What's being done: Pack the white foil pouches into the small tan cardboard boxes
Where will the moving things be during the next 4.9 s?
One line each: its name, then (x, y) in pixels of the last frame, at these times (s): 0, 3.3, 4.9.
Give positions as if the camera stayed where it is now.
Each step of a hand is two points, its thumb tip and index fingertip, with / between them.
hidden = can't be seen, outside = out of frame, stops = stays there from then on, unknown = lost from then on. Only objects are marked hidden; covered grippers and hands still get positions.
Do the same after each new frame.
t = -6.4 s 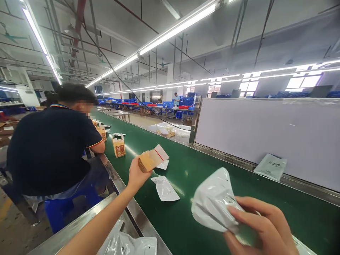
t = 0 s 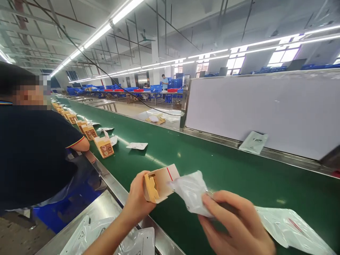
small tan cardboard box: (105, 147) (195, 249) hidden
white foil pouch: (137, 146) (200, 229) hidden
white foil pouch: hidden (175, 171) (194, 182)
left hand: (155, 195)/(149, 173) (196, 242)/(177, 215) (162, 240)/(162, 227)

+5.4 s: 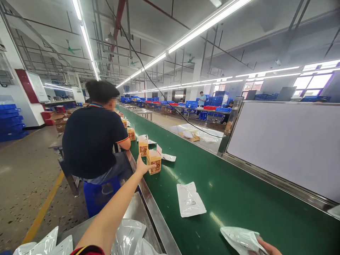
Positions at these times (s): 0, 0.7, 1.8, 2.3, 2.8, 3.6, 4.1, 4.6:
small tan cardboard box: (154, 161) outside hidden hidden hidden hidden hidden hidden
small tan cardboard box: (143, 146) (143, 146) (143, 146) (157, 162) (198, 199) hidden hidden hidden
white foil pouch: (190, 199) (190, 199) (190, 199) outside hidden hidden hidden hidden
white foil pouch: (168, 157) (168, 157) (168, 157) (168, 157) (168, 157) (168, 157) (168, 157) (229, 214)
left hand: (154, 165)/(144, 155) (210, 253)/(223, 235) (162, 237)/(166, 222) (156, 167)/(144, 155) (184, 208)/(178, 184) outside outside/(190, 243) (147, 181)/(142, 177)

